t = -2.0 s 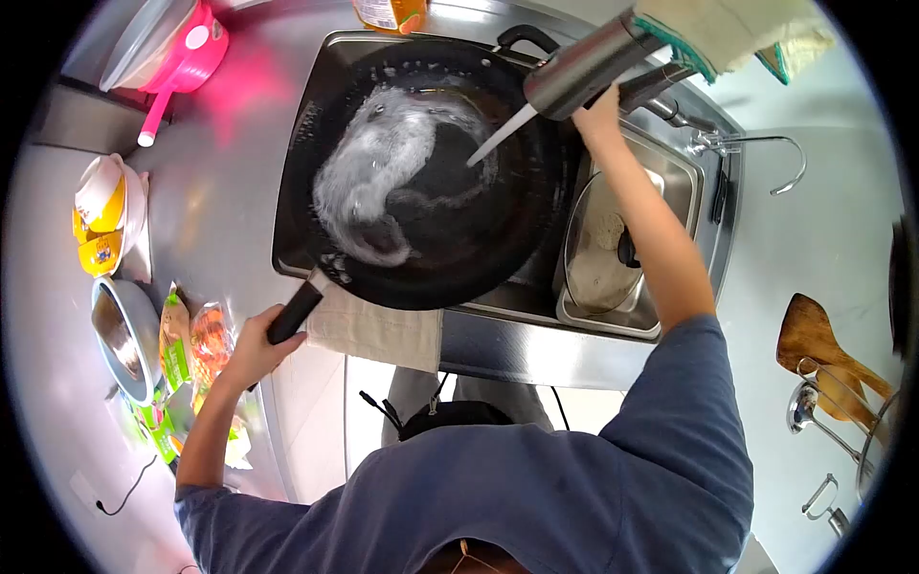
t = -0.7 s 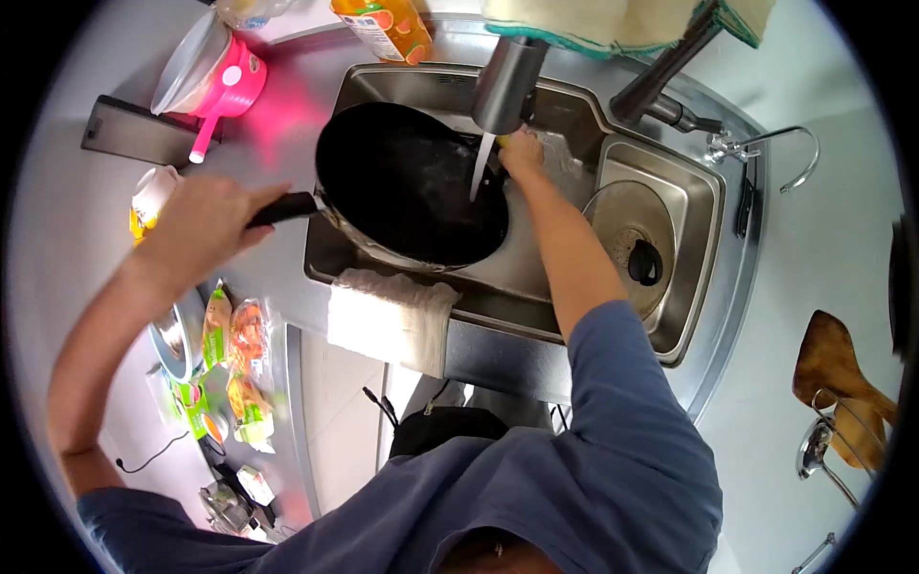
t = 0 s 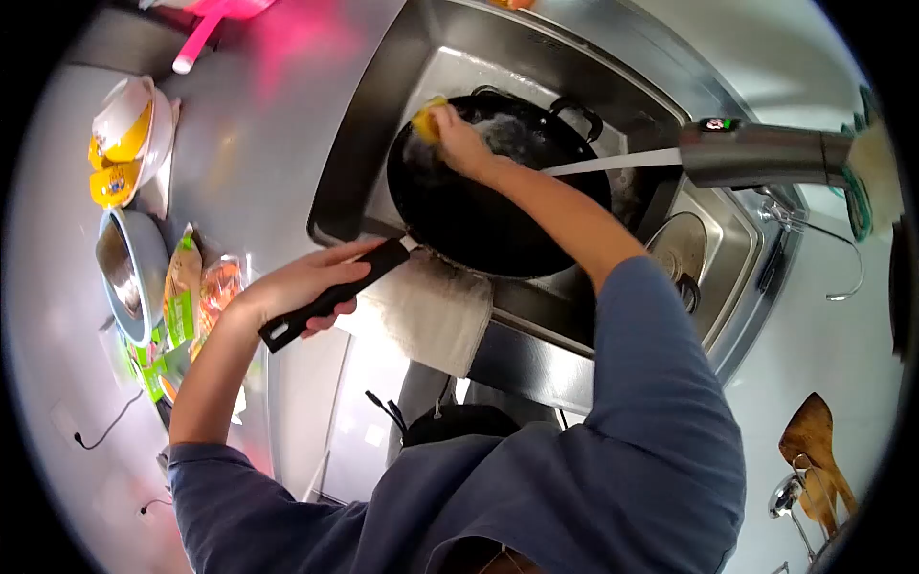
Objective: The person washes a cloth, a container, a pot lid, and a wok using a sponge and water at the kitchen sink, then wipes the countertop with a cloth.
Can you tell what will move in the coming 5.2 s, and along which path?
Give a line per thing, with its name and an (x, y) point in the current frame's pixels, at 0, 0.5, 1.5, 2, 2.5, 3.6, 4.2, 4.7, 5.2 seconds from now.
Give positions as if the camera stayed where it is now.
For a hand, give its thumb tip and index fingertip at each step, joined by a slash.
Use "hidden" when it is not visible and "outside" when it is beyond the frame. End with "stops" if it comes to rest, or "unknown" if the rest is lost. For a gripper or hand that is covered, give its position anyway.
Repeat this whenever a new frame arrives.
black wok: (498, 184) (464, 183) (581, 261) (620, 218) (591, 201) (617, 184) (647, 182) (646, 192) (613, 215)
yellow and green sponge: (428, 121) (514, 158) (646, 159) (599, 127) (570, 170) (491, 195) (595, 97) (516, 211) (535, 225)
left hand: (367, 268)/(384, 248) (348, 263)/(368, 244) (424, 290)/(496, 311) (496, 290)/(531, 303) (426, 292)/(465, 324) (503, 324)/(483, 346) (574, 333)/(551, 349) (579, 327)/(556, 356) (621, 413)/(585, 433)
right hand: (449, 143)/(435, 120) (533, 174)/(516, 160) (639, 189)/(643, 161) (595, 153)/(599, 124) (576, 177)/(571, 151) (503, 157)/(483, 156) (590, 131)/(593, 104) (524, 175)/(520, 174) (607, 219)/(595, 202)

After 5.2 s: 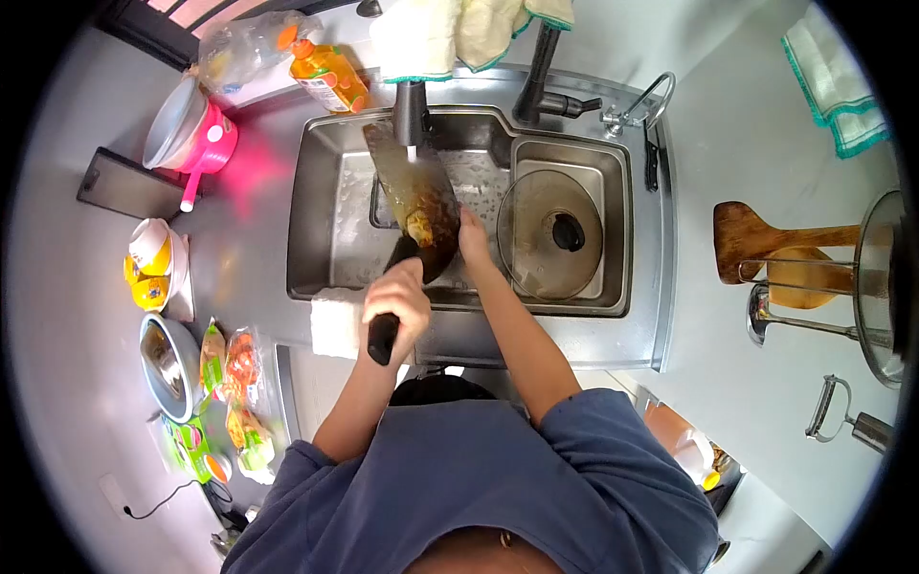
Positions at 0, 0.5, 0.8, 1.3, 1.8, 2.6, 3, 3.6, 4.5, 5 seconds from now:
black wok: (416, 194) (375, 178) (356, 209) (364, 201) (393, 207) (361, 250) (360, 218) (343, 229) (343, 190) (316, 193)
left hand: (397, 266)/(378, 283) (323, 242)/(318, 254) (324, 337)/(319, 351) (324, 322)/(313, 335) (342, 313)/(326, 330) (276, 370)/(269, 382) (326, 384)/(320, 380) (249, 360)/(238, 360) (265, 364)/(262, 350) (260, 373)/(247, 358)
right hand: (463, 208)/(460, 203) (461, 181)/(457, 178) (425, 172)/(413, 187) (401, 140)/(401, 145) (444, 193)/(443, 183) (454, 203)/(457, 202) (462, 182)/(464, 159) (463, 204)/(463, 199) (440, 197)/(438, 190) (405, 193)/(411, 195)

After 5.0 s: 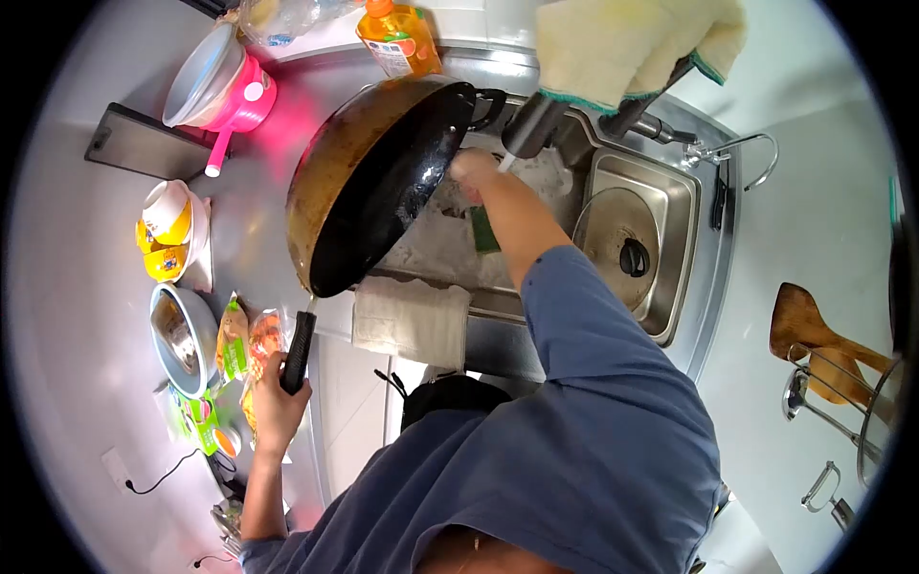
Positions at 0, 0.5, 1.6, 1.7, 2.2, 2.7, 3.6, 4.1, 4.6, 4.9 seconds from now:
black wok: (381, 179) (368, 190) (470, 202) (463, 184) (470, 211) (476, 173) (560, 186) (477, 133) (413, 110) (416, 140)
left hand: (302, 382)/(288, 365) (308, 391)/(303, 372) (331, 285)/(322, 272) (309, 267)/(296, 253) (305, 258)/(296, 249) (300, 215)/(286, 195) (387, 180)/(383, 154) (288, 160)/(280, 135) (209, 196)/(199, 169) (232, 204)/(220, 176)
right hand: (464, 181)/(469, 183) (486, 112)/(478, 115) (636, 142)/(623, 140) (631, 143)/(617, 137) (619, 142)/(606, 145) (641, 159)/(624, 152) (754, 234)/(730, 202) (622, 190)/(626, 179) (552, 146)/(562, 140) (564, 152)/(567, 148)

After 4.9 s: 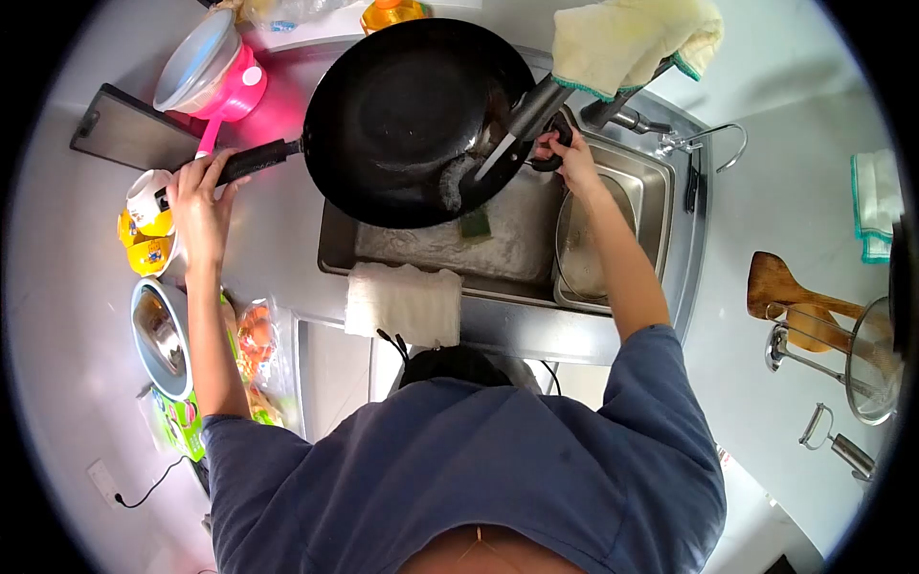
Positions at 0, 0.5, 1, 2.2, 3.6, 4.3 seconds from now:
black wok: (421, 123) (492, 203) (582, 203) (559, 216) (488, 184) (458, 163)
left hand: (237, 181)/(228, 150) (323, 216)/(323, 196) (417, 195)/(421, 174) (378, 170)/(386, 150) (333, 247)/(332, 231) (391, 320)/(390, 295)
right hand: (551, 140)/(553, 136) (646, 144)/(635, 144) (775, 182)/(754, 160) (728, 206)/(725, 219) (627, 117)/(619, 109) (435, 140)/(454, 102)

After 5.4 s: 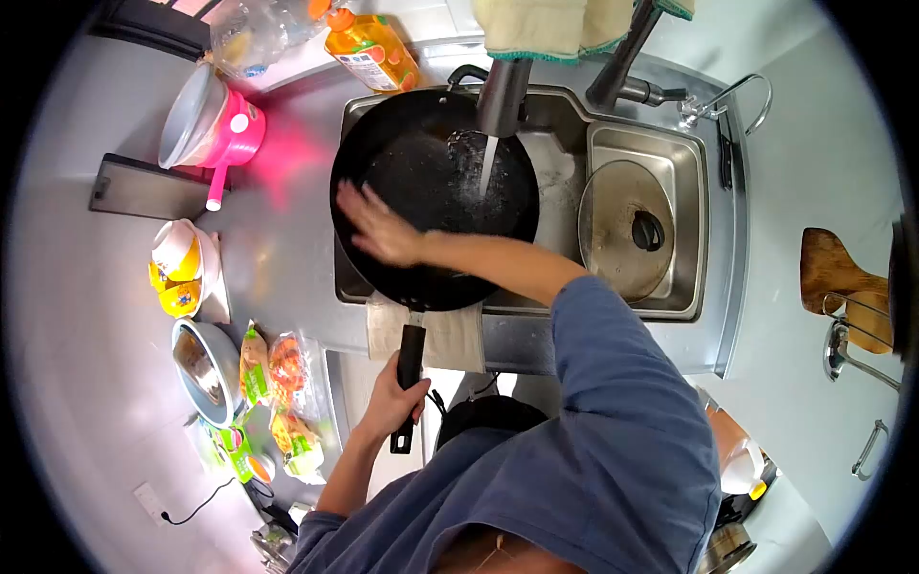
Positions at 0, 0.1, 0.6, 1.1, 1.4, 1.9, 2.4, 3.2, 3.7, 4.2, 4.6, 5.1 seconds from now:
black wok: (435, 199) (434, 203) (436, 223) (468, 267) (512, 227) (492, 226) (450, 261) (438, 208) (326, 183) (305, 204) (306, 209) (311, 217)
yellow and green sponge: hidden hidden hidden hidden (522, 243) (522, 243) hidden hidden (487, 213) (485, 199) (488, 189) (478, 191)
left hand: (428, 383)/(420, 359) (431, 388)/(422, 363) (438, 394)/(427, 381) (389, 346)/(410, 351) (404, 247)/(401, 263) (371, 293)/(394, 298) (379, 434)/(378, 424) (408, 393)/(406, 366) (351, 380)/(337, 372) (344, 393)/(330, 385) (346, 404)/(334, 398) (349, 414)/(335, 404)
right hand: (352, 239)/(342, 195) (361, 252)/(338, 216) (463, 248)/(481, 218) (577, 200)/(568, 193) (575, 218)/(569, 207) (550, 229)/(548, 214) (562, 190)/(572, 209) (560, 222)/(560, 201) (481, 234)/(471, 209) (486, 189)/(474, 182) (482, 184)/(475, 183) (479, 180)/(467, 182)

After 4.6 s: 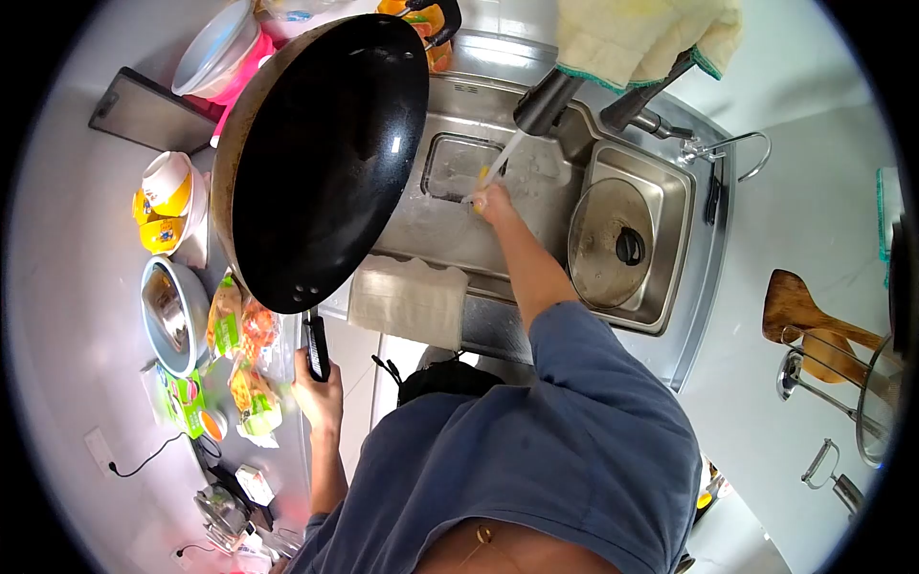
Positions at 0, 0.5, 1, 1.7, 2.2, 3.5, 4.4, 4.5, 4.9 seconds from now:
black wok: (322, 162) (326, 171) (310, 172) (319, 175) (313, 177) (326, 186) (290, 194) stops
yellow and green sponge: (485, 181) (475, 181) (480, 175) (479, 181) (473, 175) hidden (524, 66) stops
left hand: (326, 362)/(314, 355) (327, 373)/(315, 361) (327, 371)/(315, 362) (325, 374)/(312, 362) (328, 376)/(314, 366) (329, 386)/(317, 375) (325, 386)/(314, 382) stops
right hand: (482, 175)/(475, 172) (481, 170)/(470, 169) (488, 173)/(483, 162) (493, 169)/(472, 166) (482, 173)/(474, 164) (512, 175)/(506, 177) (505, 145)/(492, 137) (482, 115)/(478, 112) (460, 111)/(451, 88)

